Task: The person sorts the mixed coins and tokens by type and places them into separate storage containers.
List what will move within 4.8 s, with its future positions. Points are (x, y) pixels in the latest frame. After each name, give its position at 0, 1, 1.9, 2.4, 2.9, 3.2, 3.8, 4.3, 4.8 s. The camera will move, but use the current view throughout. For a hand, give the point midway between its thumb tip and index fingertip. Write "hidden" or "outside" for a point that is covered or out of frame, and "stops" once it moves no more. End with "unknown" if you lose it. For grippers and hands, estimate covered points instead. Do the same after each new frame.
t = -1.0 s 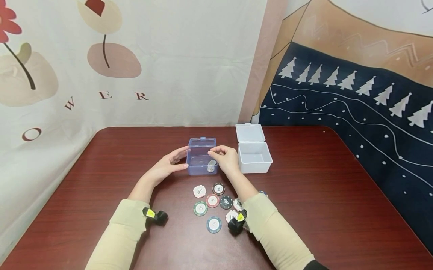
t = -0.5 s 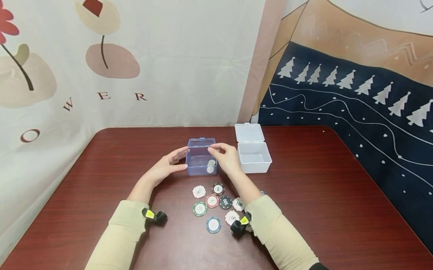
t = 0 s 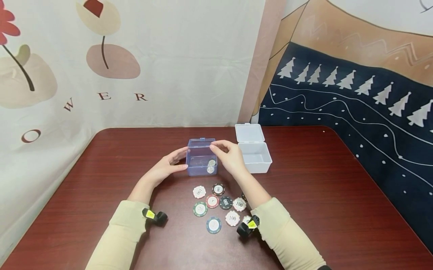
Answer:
right hand: (205, 146) (238, 142) (264, 140) (264, 146) (262, 150) stops

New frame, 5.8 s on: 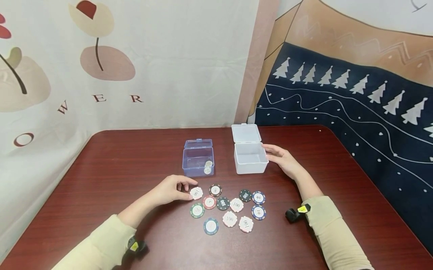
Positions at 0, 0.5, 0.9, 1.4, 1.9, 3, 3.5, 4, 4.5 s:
white poker chip: (196, 194) (196, 193) (195, 196) (197, 194) (204, 187) (223, 171) (232, 162) (241, 157) (247, 153)
left hand: (188, 192) (191, 195) (190, 198) (192, 196) (200, 190) (219, 173) (228, 165) (237, 158) (243, 153)

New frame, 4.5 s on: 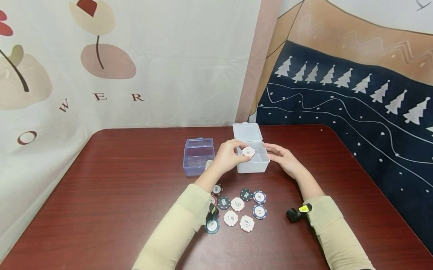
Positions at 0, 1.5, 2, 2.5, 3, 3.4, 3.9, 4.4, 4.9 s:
left hand: (244, 153) (243, 150) (243, 149) (248, 155) (252, 169) (250, 178) (248, 187) (244, 192) (243, 195)

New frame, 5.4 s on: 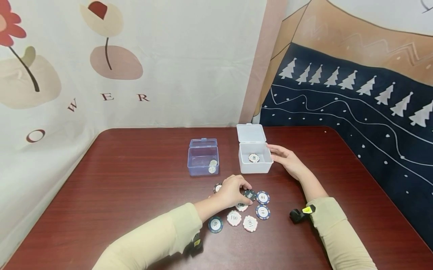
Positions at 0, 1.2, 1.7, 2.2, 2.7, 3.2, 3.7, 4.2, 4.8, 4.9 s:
black poker chip: (250, 195) (249, 193) (249, 185) (248, 176) (249, 162) (251, 151) (251, 147) (251, 148) (247, 151) (247, 159)
left hand: (246, 197) (246, 196) (246, 187) (245, 178) (245, 163) (248, 152) stops

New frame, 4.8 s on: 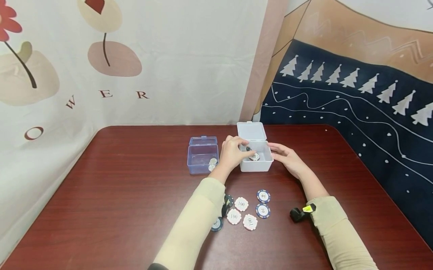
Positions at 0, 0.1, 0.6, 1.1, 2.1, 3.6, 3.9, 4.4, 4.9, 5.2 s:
left hand: (247, 148) (247, 147) (251, 144) (252, 143) (259, 172) (259, 195) stops

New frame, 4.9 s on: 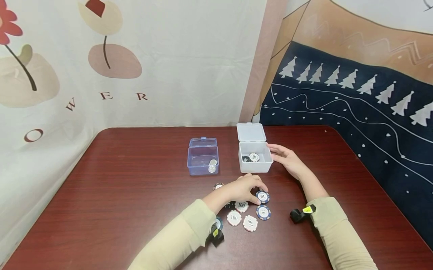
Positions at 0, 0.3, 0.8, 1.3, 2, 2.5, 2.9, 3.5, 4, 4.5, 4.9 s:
blue and white poker chip: (262, 197) (263, 194) (265, 190) (264, 180) (261, 163) (255, 154) (252, 152) (251, 152) hidden hidden hidden
left hand: (259, 199) (259, 197) (261, 192) (260, 182) (257, 165) (251, 155) (248, 152) (247, 152) (246, 151) (247, 149) (249, 153)

